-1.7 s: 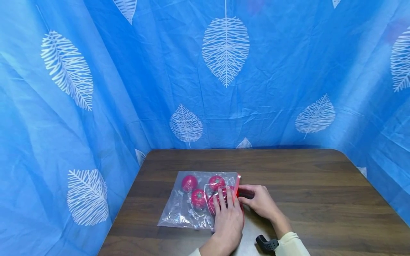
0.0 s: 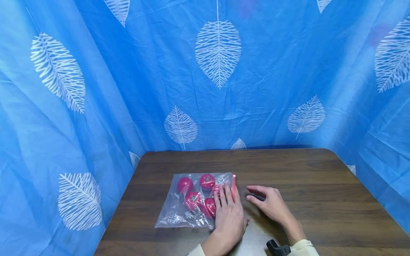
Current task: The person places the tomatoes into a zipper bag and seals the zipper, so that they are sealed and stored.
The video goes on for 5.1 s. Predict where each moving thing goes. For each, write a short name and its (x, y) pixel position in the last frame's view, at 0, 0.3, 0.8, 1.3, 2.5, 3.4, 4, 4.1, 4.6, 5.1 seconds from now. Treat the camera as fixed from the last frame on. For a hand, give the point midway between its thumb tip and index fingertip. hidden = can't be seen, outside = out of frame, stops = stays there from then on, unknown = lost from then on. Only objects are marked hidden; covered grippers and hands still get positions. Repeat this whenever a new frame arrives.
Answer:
clear zipper bag with red seal: (198, 201) (201, 203) (201, 203) (201, 203) (208, 203) (219, 202) (228, 200) (231, 200) (231, 203) (230, 205)
red tomato: (218, 191) (218, 191) (218, 191) (218, 191) (218, 191) (223, 189) (232, 194) stops
red tomato: (207, 182) (207, 182) (207, 182) (207, 182) hidden (209, 197) (217, 201) (219, 202) stops
red tomato: (185, 186) (185, 186) (185, 186) (185, 186) (185, 186) (190, 197) (200, 205) (202, 206) (202, 208) (202, 209)
red tomato: (193, 201) (193, 201) (193, 201) (193, 201) hidden (204, 216) (217, 223) (220, 223) stops
red tomato: (211, 207) (211, 207) (211, 207) (211, 207) (211, 207) (223, 211) (236, 215) (238, 214) stops
left hand: (244, 203) (242, 195) (221, 169) (224, 163) (230, 178) (215, 162) (209, 158) (209, 157) (210, 159) (214, 162)
right hand: (249, 193) (253, 195) (256, 209) (238, 239) (229, 226) (250, 208) (264, 193) (267, 191) (268, 189) (272, 167)

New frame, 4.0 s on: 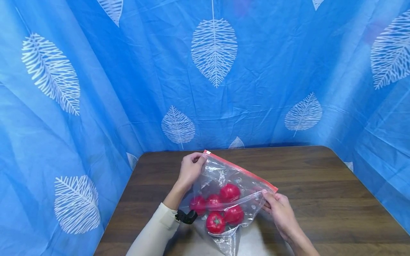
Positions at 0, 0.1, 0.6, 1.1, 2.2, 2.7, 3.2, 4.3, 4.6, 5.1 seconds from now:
red tomato: (198, 205) (200, 206) (200, 208) (201, 209) (201, 210) (201, 210) (200, 211) (194, 214) (196, 213) (200, 211)
red tomato: (215, 223) (219, 223) (220, 225) (221, 224) (221, 224) (220, 225) (221, 225) (218, 227) (220, 227) (224, 220)
red tomato: (234, 215) (236, 213) (237, 214) (238, 215) (237, 213) (236, 212) (235, 213) (230, 211) (234, 212) (236, 207)
left hand: (207, 157) (206, 157) (208, 159) (212, 161) (212, 162) (212, 162) (206, 161) (193, 160) (194, 159) (200, 153)
right hand: (262, 192) (265, 190) (266, 188) (270, 166) (214, 163) (215, 164) (224, 166) (259, 173) (266, 172) (264, 165)

